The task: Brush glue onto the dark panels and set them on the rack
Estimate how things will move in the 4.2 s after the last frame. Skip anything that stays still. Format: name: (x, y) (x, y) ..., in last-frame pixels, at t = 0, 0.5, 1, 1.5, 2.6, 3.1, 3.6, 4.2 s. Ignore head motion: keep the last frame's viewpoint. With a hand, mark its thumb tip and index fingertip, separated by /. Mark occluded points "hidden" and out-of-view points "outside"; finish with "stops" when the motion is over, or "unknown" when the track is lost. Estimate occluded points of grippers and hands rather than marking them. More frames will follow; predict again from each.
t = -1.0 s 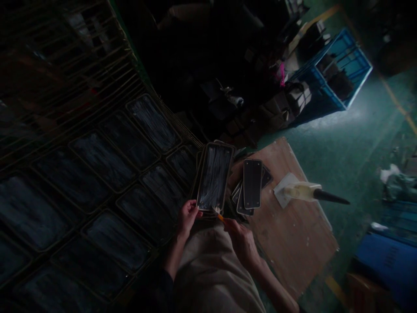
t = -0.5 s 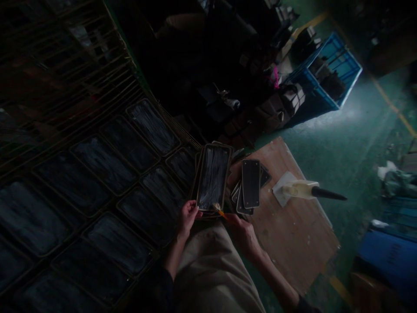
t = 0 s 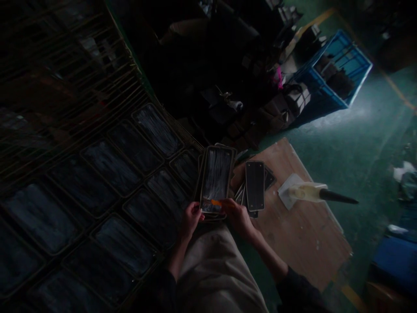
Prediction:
yellow-handled glue brush: (216, 203) (234, 157) (238, 174) (243, 195) (223, 154) (232, 159) (236, 165) (247, 181)
right hand: (226, 204)/(221, 200) (237, 172)/(233, 165) unknown

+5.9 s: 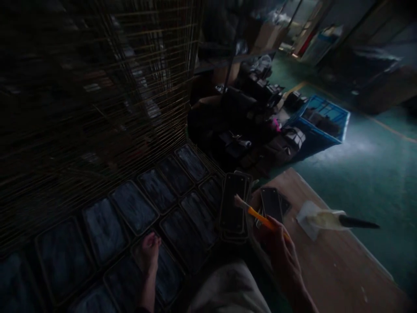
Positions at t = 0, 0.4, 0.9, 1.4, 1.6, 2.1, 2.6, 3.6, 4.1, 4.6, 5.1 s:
yellow-handled glue brush: (255, 215) (299, 248) (401, 308) outside outside (407, 309) (416, 312) outside outside outside outside
right hand: (274, 228)/(267, 217) (328, 255)/(310, 244) outside/(404, 300) outside outside outside/(410, 301) outside outside outside unknown

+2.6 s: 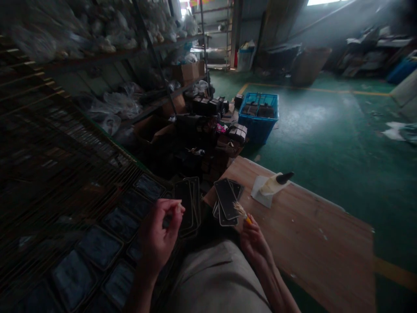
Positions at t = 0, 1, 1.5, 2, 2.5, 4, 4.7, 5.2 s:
yellow-handled glue brush: (246, 218) (238, 228) (237, 228) (234, 228) (230, 227) (219, 205) (212, 204) (216, 208)
left hand: (183, 211)/(185, 204) (226, 238)/(233, 231) (223, 239)/(229, 234) (217, 233)/(222, 232) (211, 228)/(216, 228) (233, 244)/(232, 244) (215, 244)/(218, 236) (193, 242)/(201, 242)
right hand: (250, 221)/(252, 217) (243, 229)/(243, 224) (243, 229)/(242, 224) unknown

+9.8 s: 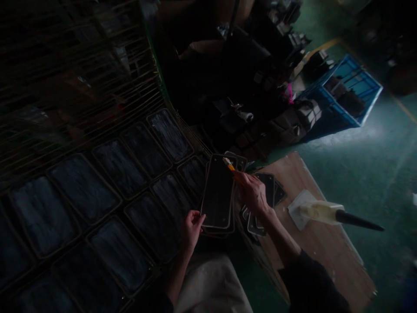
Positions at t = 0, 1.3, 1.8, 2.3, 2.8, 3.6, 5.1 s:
yellow-handled glue brush: (231, 167) (228, 164) (220, 191) (214, 194) (228, 207) (216, 227) (222, 195)
right hand: (237, 181)/(232, 173) (234, 175)/(230, 171) (229, 203)/(225, 200) (220, 205)/(215, 200) (237, 218)/(232, 213) (229, 236)/(223, 231) (232, 207)/(225, 202)

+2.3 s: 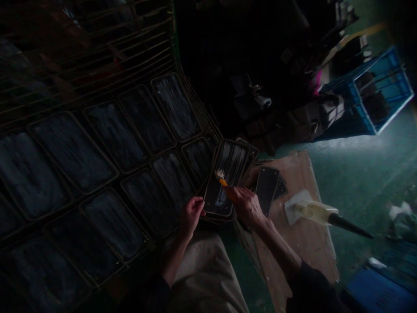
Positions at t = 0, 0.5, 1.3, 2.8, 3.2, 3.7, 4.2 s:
yellow-handled glue brush: (223, 183) (236, 199) (221, 217) (232, 185) (222, 203) (242, 209) (233, 180)
right hand: (230, 196)/(223, 190) (245, 212)/(240, 205) (234, 228)/(228, 222) (242, 199)/(235, 193) (234, 217)/(227, 210) (252, 215)/(248, 209) (243, 186)/(239, 180)

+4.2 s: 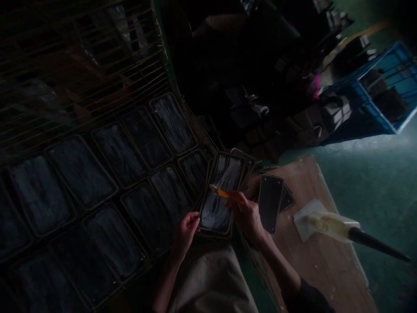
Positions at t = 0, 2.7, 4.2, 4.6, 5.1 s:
yellow-handled glue brush: (222, 193) (227, 202) (230, 215) (227, 243) (229, 174)
dark rectangular panel: (222, 193) (110, 154) (116, 155) stops
dark rectangular panel: hidden (208, 201) (217, 198) stops
left hand: (200, 218)/(198, 214) (102, 184)/(104, 181) (204, 228)/(200, 231) stops
right hand: (233, 200)/(229, 193) (227, 221)/(232, 206) (236, 233)/(230, 224) (231, 248)/(225, 242) (235, 189)/(227, 180)

